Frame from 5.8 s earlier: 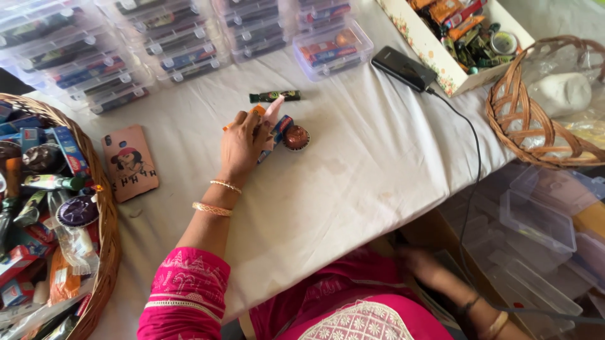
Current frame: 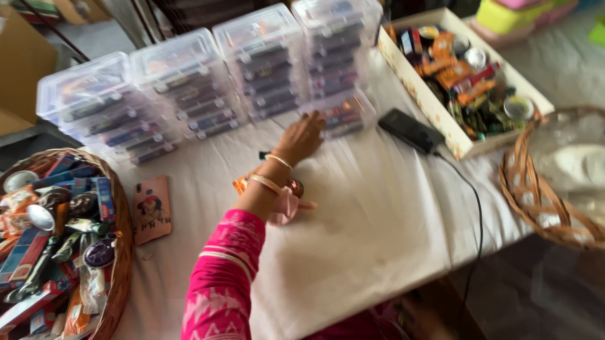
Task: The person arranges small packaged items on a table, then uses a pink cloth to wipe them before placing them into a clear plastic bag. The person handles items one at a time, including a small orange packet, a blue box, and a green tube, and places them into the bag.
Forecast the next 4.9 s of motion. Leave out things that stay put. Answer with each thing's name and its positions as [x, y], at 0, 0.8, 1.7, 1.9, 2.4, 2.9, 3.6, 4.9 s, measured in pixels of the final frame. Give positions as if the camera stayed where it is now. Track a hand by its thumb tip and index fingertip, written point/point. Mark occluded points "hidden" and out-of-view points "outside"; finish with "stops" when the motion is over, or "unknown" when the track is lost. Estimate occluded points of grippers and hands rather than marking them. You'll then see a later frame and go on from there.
small bright green sachet: hidden hidden [373, 228] [339, 159] [306, 158] [280, 181] hidden hidden
left hand: [321, 139]/[321, 126] [304, 172]/[302, 163] [286, 170]/[284, 163] [281, 170]/[283, 163] [293, 176]/[292, 156] [289, 167]/[288, 144] [160, 226]/[155, 217] [163, 239]/[157, 235]
right hand: [409, 335]/[406, 324] [409, 301]/[410, 287] [370, 214]/[356, 211] [338, 146]/[325, 140] [325, 118]/[302, 126] [294, 135]/[274, 135] [275, 166]/[274, 162] [298, 135]/[297, 135]

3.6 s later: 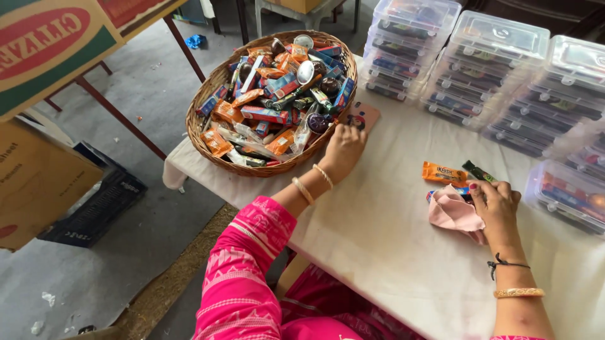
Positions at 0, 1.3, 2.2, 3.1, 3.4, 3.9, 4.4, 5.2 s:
pink cloth: [454, 212] [454, 212] [463, 230] [502, 187] [520, 204] [474, 207] [492, 174] [511, 212]
small orange packet: [444, 174] [444, 174] [444, 174] [464, 189] [466, 187] [464, 182] [459, 181] [448, 178]
left hand: [351, 145]/[355, 137] [349, 154]/[349, 148] [462, 217]/[466, 210] [454, 205]/[457, 181] [453, 203]/[462, 184] [441, 191]/[453, 179] [460, 200]/[473, 187] [431, 176]/[427, 165]
right hand: [470, 188]/[468, 183] [534, 186]/[531, 185] [494, 197]/[497, 193] [504, 200]/[508, 183] [526, 211]/[523, 199] [480, 213]/[466, 196] [485, 197]/[492, 170] [494, 209]/[512, 201]

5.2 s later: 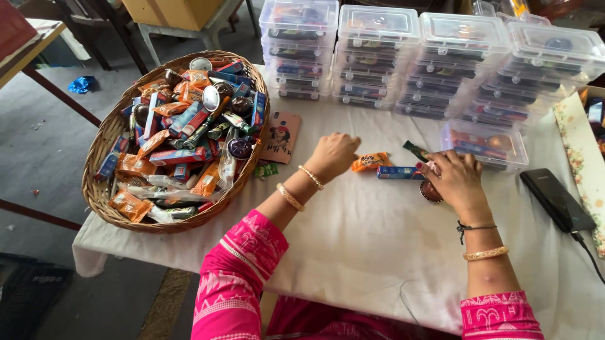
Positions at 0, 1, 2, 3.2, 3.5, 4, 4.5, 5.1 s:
pink cloth: [431, 168] [415, 175] hidden [448, 175] stops
small bright green sachet: [266, 170] hidden [417, 157] [399, 161] [403, 157] [396, 148] [438, 179] [411, 174]
left hand: [358, 159]/[352, 149] [289, 162]/[294, 158] [400, 163]/[400, 154] [401, 166]/[401, 158] [401, 161]/[400, 155] [395, 154]/[392, 152] [428, 187]/[432, 176] [421, 182]/[416, 173]
right hand: [418, 170]/[428, 158] [412, 172]/[425, 160] [415, 159]/[417, 156] [405, 163]/[408, 156] [393, 172]/[403, 155] [444, 191]/[445, 179] [434, 210]/[438, 200] [516, 322]/[513, 308]

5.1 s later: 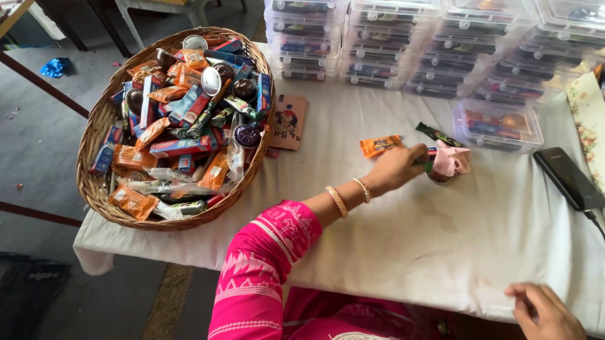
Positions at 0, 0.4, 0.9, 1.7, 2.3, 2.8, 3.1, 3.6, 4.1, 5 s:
pink cloth: [451, 159] [451, 159] [451, 159] [451, 159] [451, 159] [451, 159] [451, 159] [451, 159] [451, 159] [452, 171]
small bright green sachet: [423, 161] [416, 156] [419, 164] [444, 205] [457, 193] [485, 198] [547, 186] hidden hidden hidden
left hand: [429, 168]/[424, 158] [415, 155]/[414, 150] [422, 167]/[421, 163] [445, 203]/[449, 190] [448, 212]/[454, 210] [416, 164]/[424, 160] [412, 160]/[426, 157] [406, 167]/[416, 165] [406, 168]/[419, 164] [387, 134]/[396, 122]
right hand: [516, 303]/[514, 291] outside [495, 299]/[506, 282] [455, 203]/[454, 187] [457, 197]/[446, 192] [473, 198]/[474, 189] [528, 192]/[535, 186] outside [515, 112]/[498, 104] [438, 143]/[446, 138]

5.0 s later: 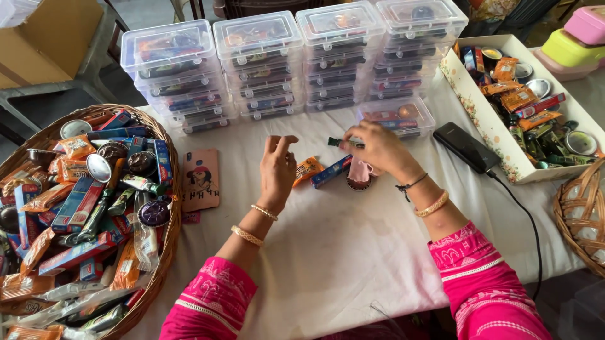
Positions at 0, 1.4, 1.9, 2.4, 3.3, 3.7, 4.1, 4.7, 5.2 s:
pink cloth: [361, 169] [337, 150] [342, 145] [346, 140] [305, 175] [347, 135] [340, 144] [316, 161] [331, 153]
small orange packet: [306, 170] [311, 170] [313, 166] [313, 166] [313, 166] [313, 166] [313, 166] [308, 163] [318, 159]
blue toothpaste box: [332, 171] [332, 171] [332, 171] [332, 171] [332, 171] [351, 179] [358, 194] [345, 201] [336, 205]
left hand: [294, 155]/[297, 142] [291, 165]/[294, 155] [270, 163]/[270, 162] [357, 217]/[356, 214] [360, 217]/[363, 210] [325, 184]/[321, 169] [336, 195]/[344, 175] [309, 162]/[309, 160] [306, 174]/[299, 153]
right hand: [342, 147]/[347, 140] [340, 153]/[337, 141] [342, 145]/[347, 141] [344, 141]/[349, 134] [304, 178]/[304, 171] [349, 130]/[344, 123] [335, 144]/[346, 142] [310, 164]/[304, 150] [340, 159]/[334, 155]

